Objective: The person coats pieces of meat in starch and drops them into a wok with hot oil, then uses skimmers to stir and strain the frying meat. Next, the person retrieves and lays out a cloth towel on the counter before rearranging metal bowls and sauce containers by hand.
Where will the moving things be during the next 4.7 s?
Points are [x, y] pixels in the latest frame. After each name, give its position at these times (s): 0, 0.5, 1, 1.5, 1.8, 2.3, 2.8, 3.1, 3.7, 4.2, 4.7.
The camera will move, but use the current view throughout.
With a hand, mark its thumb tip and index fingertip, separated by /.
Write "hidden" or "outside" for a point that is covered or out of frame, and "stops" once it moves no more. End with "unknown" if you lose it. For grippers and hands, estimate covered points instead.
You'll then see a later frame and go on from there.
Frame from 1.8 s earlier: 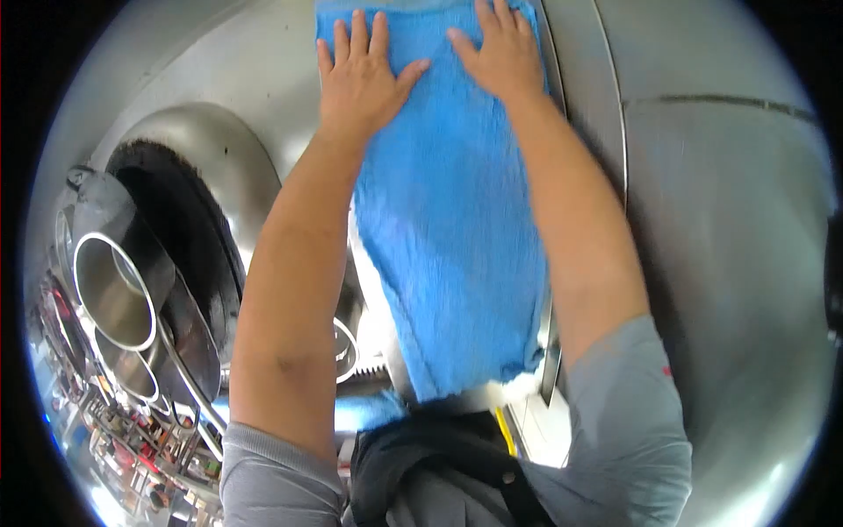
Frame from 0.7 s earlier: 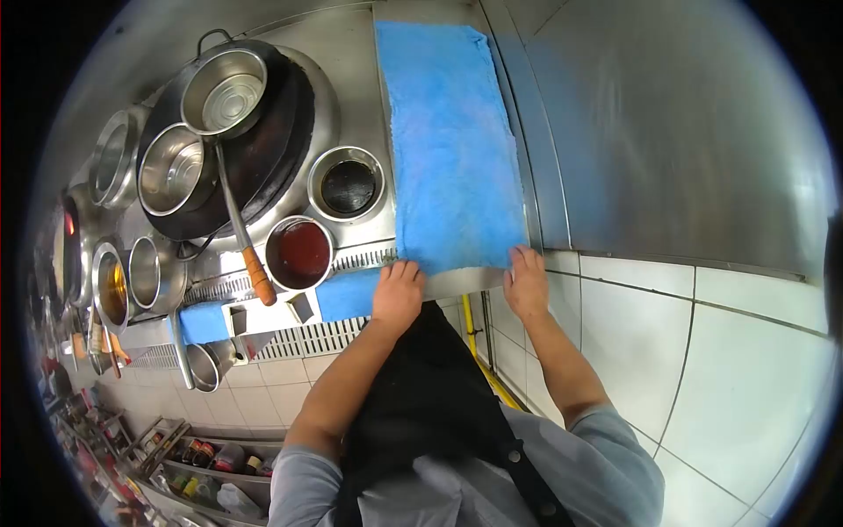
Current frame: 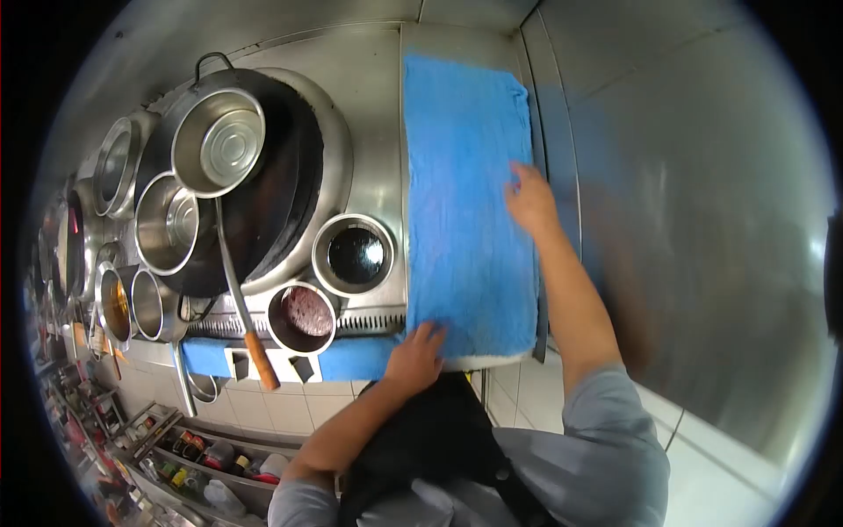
dented steel bowl: [219, 142] [219, 142] [219, 142] [219, 142] [219, 142] [219, 142] [219, 142] [219, 142] [219, 142] [219, 142] [183, 164]
deep steel bowl: [167, 224] [167, 224] [167, 224] [167, 224] [167, 224] [167, 224] [167, 224] [167, 226] [167, 262] [298, 179] [336, 156]
left hand: [442, 356]/[444, 330] [462, 237]/[451, 198] [445, 113]/[424, 84] [425, 223]/[397, 175] [340, 413]/[331, 399] [163, 342]/[143, 342] [172, 348]/[164, 343] [173, 347]/[162, 341] [171, 333]/[161, 329] [199, 240]/[163, 208] [202, 213]/[182, 216]
right hand: [510, 183]/[516, 163] [522, 65]/[519, 55] [508, 86]/[511, 80] [393, 88]/[387, 58] [330, 243]/[316, 221] [260, 369]/[242, 344] [227, 358]/[207, 328] [186, 272]/[178, 264] [202, 299]/[190, 297] [328, 241]/[313, 236] [373, 217]/[365, 206]

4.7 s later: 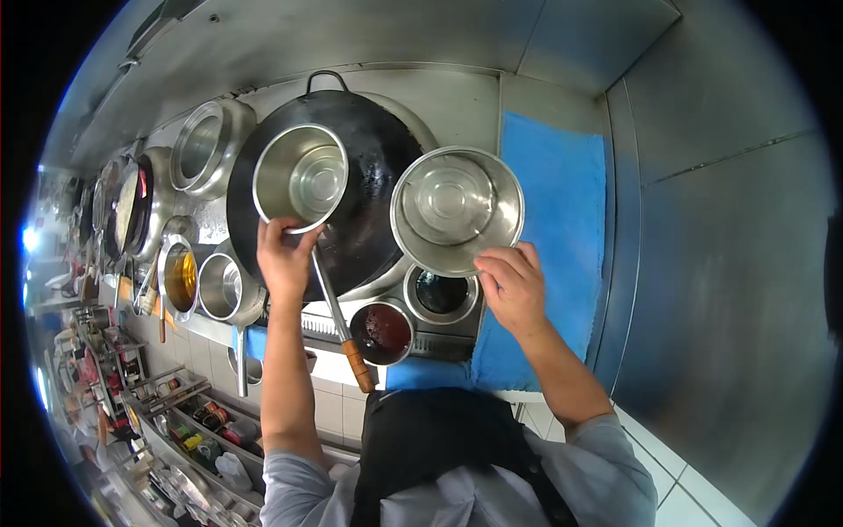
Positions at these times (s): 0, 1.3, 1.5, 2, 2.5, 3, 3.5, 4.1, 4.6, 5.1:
dented steel bowl: [302, 178] [253, 251] [234, 303] [238, 378] [244, 381] [225, 378] [189, 382] [140, 452] hidden hidden
deep steel bowl: [457, 211] [391, 205] [342, 176] [325, 190] stops
left hand: [318, 229]/[296, 227] [257, 308]/[236, 306] [246, 355]/[225, 350] [254, 407]/[241, 405] [259, 411]/[245, 409] [244, 408]/[228, 406] [209, 418]/[193, 421] [118, 475]/[97, 460] unknown
right hand: [483, 270]/[482, 264] [390, 284]/[379, 281] [344, 252]/[336, 247] [320, 244]/[308, 221] [233, 287]/[240, 282] [235, 294]/[241, 295] [191, 365]/[183, 345] [130, 462]/[93, 436] unknown

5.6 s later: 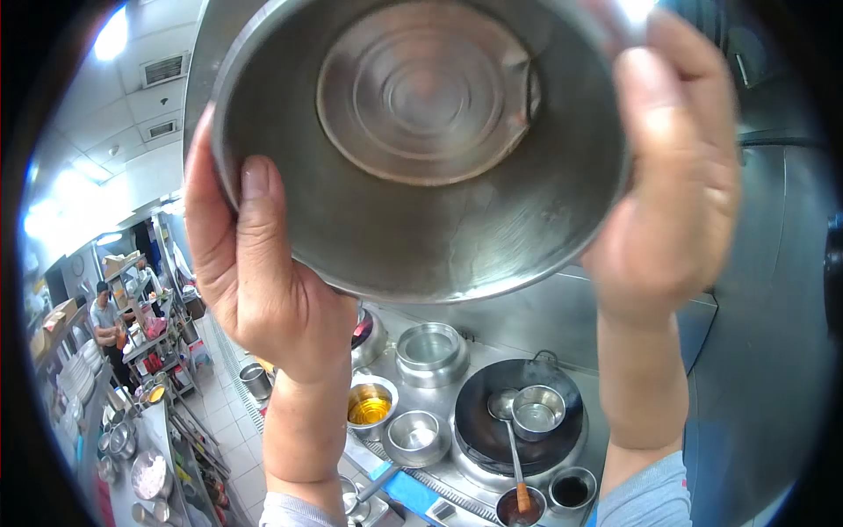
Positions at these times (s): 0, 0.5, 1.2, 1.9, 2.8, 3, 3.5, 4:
dented steel bowl: [421, 138] [438, 238] [661, 403] [661, 388] stops
deep steel bowl: [537, 411] [537, 411] [537, 411] [537, 411] [628, 486] [631, 487] [634, 478] [634, 478]
wide-rimmed steel bowl: [414, 432] [414, 432] [414, 432] [414, 432] [414, 434] [411, 433] [464, 394] [645, 446]
left hand: [245, 173]/[216, 118] [325, 307]/[284, 236] [483, 477]/[481, 473] [494, 479]/[492, 473] [413, 457]/[404, 438] [411, 453]/[402, 446] [472, 427]/[467, 417] [634, 452]/[638, 439]
right hand: [602, 84]/outside [543, 257]/[550, 189] [671, 412]/[668, 413] [586, 399]/[587, 394] [633, 502]/[634, 508] [636, 501]/[636, 508] [663, 485]/[670, 481] [657, 471]/[667, 451]

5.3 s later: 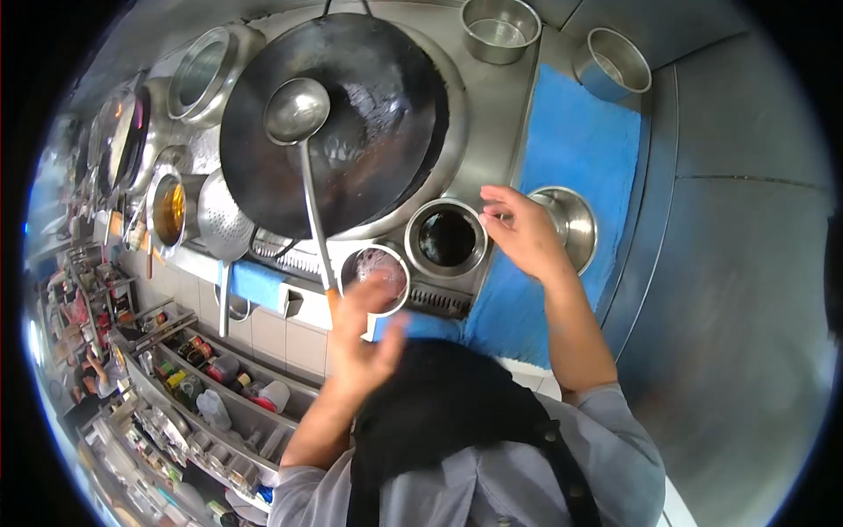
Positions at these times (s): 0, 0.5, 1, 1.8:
steel container of red sauce: [374, 278] [377, 279] [356, 279] [230, 341]
steel container of dark sauce: [445, 238] [447, 237] [444, 248] [479, 323]
left hand: [399, 315]/[391, 287] [341, 286]/[337, 278] [323, 290]/[318, 294] [201, 348]/[198, 357]
right hand: [484, 222]/[488, 195] [461, 267]/[464, 266] [464, 272]/[463, 273] [525, 334]/[529, 351]

